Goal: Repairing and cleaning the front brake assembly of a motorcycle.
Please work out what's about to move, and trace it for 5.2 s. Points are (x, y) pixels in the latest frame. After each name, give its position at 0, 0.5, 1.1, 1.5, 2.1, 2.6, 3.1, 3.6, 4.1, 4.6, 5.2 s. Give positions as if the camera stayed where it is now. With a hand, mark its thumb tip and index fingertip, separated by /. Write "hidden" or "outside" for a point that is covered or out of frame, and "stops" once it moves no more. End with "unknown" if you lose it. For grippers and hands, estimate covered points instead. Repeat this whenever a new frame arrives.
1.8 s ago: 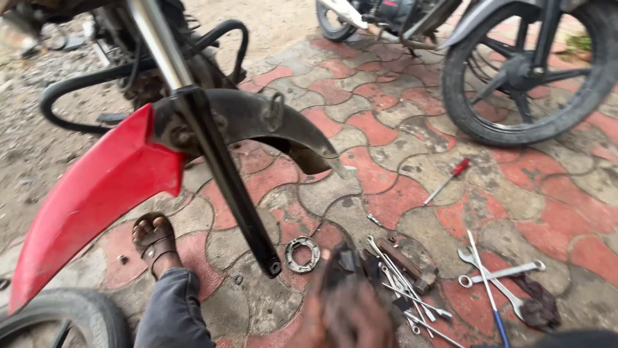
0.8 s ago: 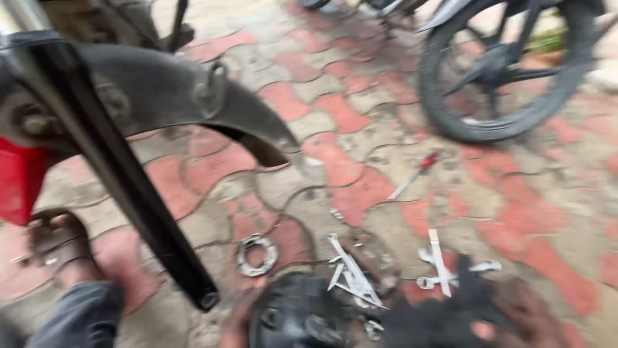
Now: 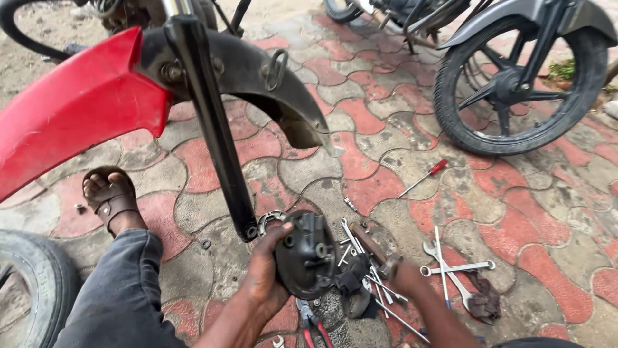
round black drum brake plate: (305, 254) (316, 246) (316, 250) (313, 247) (314, 255) (319, 258) (329, 271) (327, 275) (333, 279) (334, 260) (332, 248)
black cloth rag: (353, 283) (365, 308) (362, 303) (370, 269) (379, 238) (362, 268) (355, 281) (338, 284) (347, 306) (346, 290) (344, 288)
left hand: (285, 221)/(305, 225) (292, 213)/(319, 221) (295, 213)/(320, 225) (292, 210)/(320, 220) (299, 214)/(327, 230) (303, 217)/(332, 230) (317, 227)/(340, 244) (317, 242)/(338, 256) (327, 244)/(336, 257) (332, 249)/(330, 239) (341, 261)/(323, 226)
right hand: (390, 285)/(392, 280) (364, 284)/(366, 283) (361, 287)/(356, 278) (391, 258)/(389, 258) (424, 219)/(418, 225) (359, 260)/(344, 238) (344, 255)/(343, 254) (330, 275)/(331, 255) (337, 268)/(336, 262) (345, 258)/(343, 255) (348, 262)/(344, 249)

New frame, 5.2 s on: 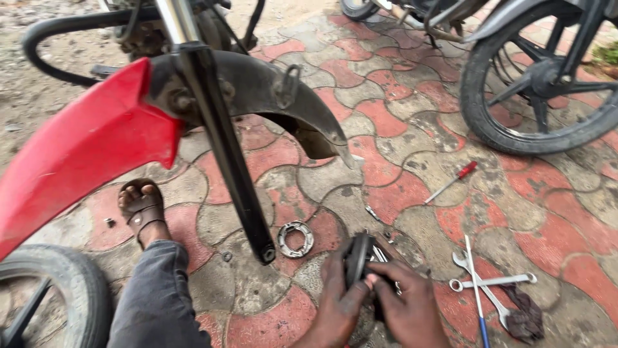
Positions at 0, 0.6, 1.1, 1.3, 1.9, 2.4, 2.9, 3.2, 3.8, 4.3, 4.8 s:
round black drum brake plate: (357, 266) (376, 243) (362, 259) (361, 258) (363, 261) (376, 254) (371, 258) (381, 251) (376, 258) (370, 267) (380, 283)
black cloth rag: (372, 307) (389, 294) (383, 290) (384, 281) (381, 303) (389, 307) (392, 284) (399, 303) (399, 287) (387, 295) (389, 320)
left hand: (367, 281)/(347, 242) (367, 282)/(373, 232) (366, 281)/(357, 237) (365, 286)/(356, 236) (360, 295)/(354, 238) (360, 296)/(364, 237) (370, 295)/(362, 235) (368, 298)/(372, 239) (371, 303)/(366, 240) (368, 309)/(363, 248) (378, 304)/(375, 260)
right hand: (375, 280)/(370, 266) (392, 274)/(386, 249) (372, 273)/(374, 263) (368, 284)/(372, 261) (374, 270)/(379, 257) (389, 268)/(386, 264) (381, 275)/(383, 259) (400, 264)/(391, 255) (390, 276)/(389, 262) (385, 274)/(393, 243) (381, 292)/(383, 252)

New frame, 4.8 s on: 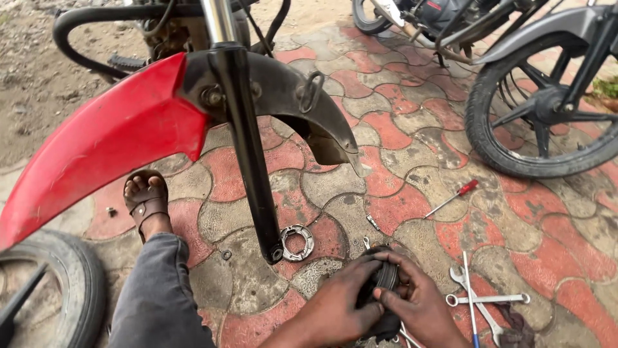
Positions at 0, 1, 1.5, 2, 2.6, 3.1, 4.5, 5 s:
round black drum brake plate: (380, 285) (370, 292) (363, 281) (372, 287) (354, 285) (359, 287) (391, 290) (426, 308)
black cloth rag: (386, 322) (387, 324) (365, 334) (364, 322) (359, 338) (372, 340) (425, 313) outside
left hand: (379, 305)/(377, 262) (376, 289)/(359, 289) (374, 300)/(357, 307) (351, 283)/(344, 269) (362, 289)/(351, 299) (367, 302)/(357, 326) (389, 271)/(374, 269) (395, 305)/(381, 300)
right hand: (380, 294)/(383, 256) (376, 303)/(374, 270) (364, 303)/(365, 255) (375, 297)/(372, 264) (360, 299)/(349, 265) (359, 287)/(364, 258) (408, 303)/(397, 291) (428, 312)/(420, 298)

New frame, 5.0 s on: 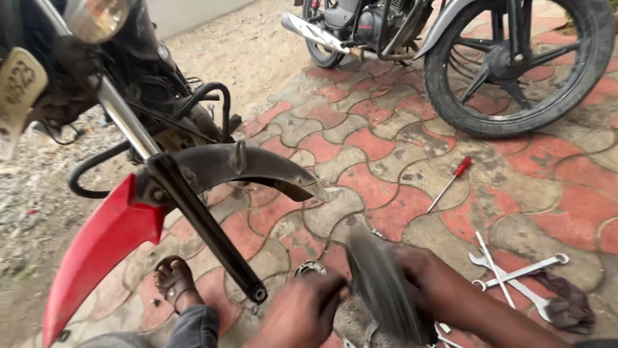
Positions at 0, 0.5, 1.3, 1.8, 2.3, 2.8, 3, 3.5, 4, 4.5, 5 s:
round black drum brake plate: (381, 288) (376, 304) (361, 294) (361, 289) (321, 268) (338, 259) (340, 268) (330, 274) (373, 305) (354, 217) (343, 297)
black cloth rag: (425, 329) (416, 322) (421, 311) (419, 319) hidden hidden hidden (360, 304) (391, 298) (424, 292) (418, 302)
left hand: (348, 295)/(339, 294) (338, 276)/(338, 264) (327, 266)/(325, 264) (320, 257)/(312, 271) (340, 268)/(335, 268) (350, 277)/(351, 298) (343, 288)/(342, 298) (321, 266)/(320, 265) (327, 280)/(328, 274) (325, 240)/(326, 239) (322, 263)/(324, 257)
right hand: (385, 291)/(377, 280) (388, 282)/(371, 272) (373, 266)/(365, 256) (357, 263)/(342, 249) (331, 301)/(318, 247) (347, 268)/(329, 236) (349, 288)/(327, 243) (334, 295)/(327, 238) (366, 283)/(351, 275) (366, 241)/(361, 236) (356, 264)/(356, 268)

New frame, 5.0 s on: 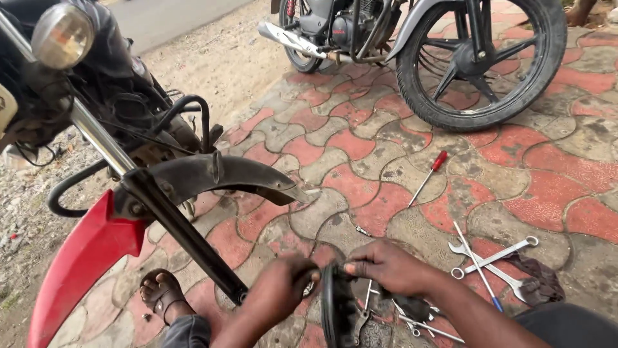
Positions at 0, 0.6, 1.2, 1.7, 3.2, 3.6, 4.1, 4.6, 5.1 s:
round black drum brake plate: (337, 304) (344, 307) (318, 295) (310, 275) (311, 302) (355, 326) (349, 292) (390, 307) (359, 321)
black cloth rag: (410, 304) (365, 336) (402, 227) (407, 229) (387, 246) (367, 233) (400, 245) (411, 249) (363, 288)
left hand: (314, 272)/(315, 267) (336, 282)/(345, 286) (306, 285)/(308, 297) (275, 259)/(302, 259) (278, 273)/(313, 271) (354, 325)/(369, 286) (353, 318)/(337, 255) (400, 314)/(396, 283) (359, 337)/(358, 299)
right hand: (348, 271)/(349, 275) (338, 310)/(345, 306) (418, 211)/(416, 205) (420, 204)/(417, 185) (404, 225)/(397, 207) (391, 225)/(385, 195) (448, 243)/(437, 224) (427, 272)/(407, 251) (390, 285)/(371, 246)

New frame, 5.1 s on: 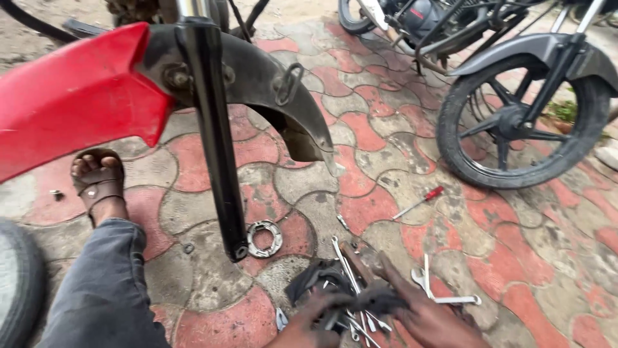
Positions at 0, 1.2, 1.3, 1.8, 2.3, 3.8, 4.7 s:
round black drum brake plate: (333, 322) (345, 317) (332, 310) (311, 301) (324, 309) (326, 309) (330, 303)
black cloth rag: (357, 295) (426, 262) (417, 263) (418, 268) (384, 306) (342, 288) (344, 292)
left hand: (330, 338)/(338, 299) (339, 335)/(356, 302) (336, 317)/(353, 288) (317, 287)/(328, 253) (325, 286)/(338, 257) (319, 272)/(328, 257) (317, 279)/(319, 250)
right hand: (389, 306)/(383, 259) (481, 251)/(463, 244) (500, 250)/(481, 246) (507, 255)/(486, 260) (404, 268)/(388, 269) (324, 330)/(323, 316) (321, 328)/(325, 313)

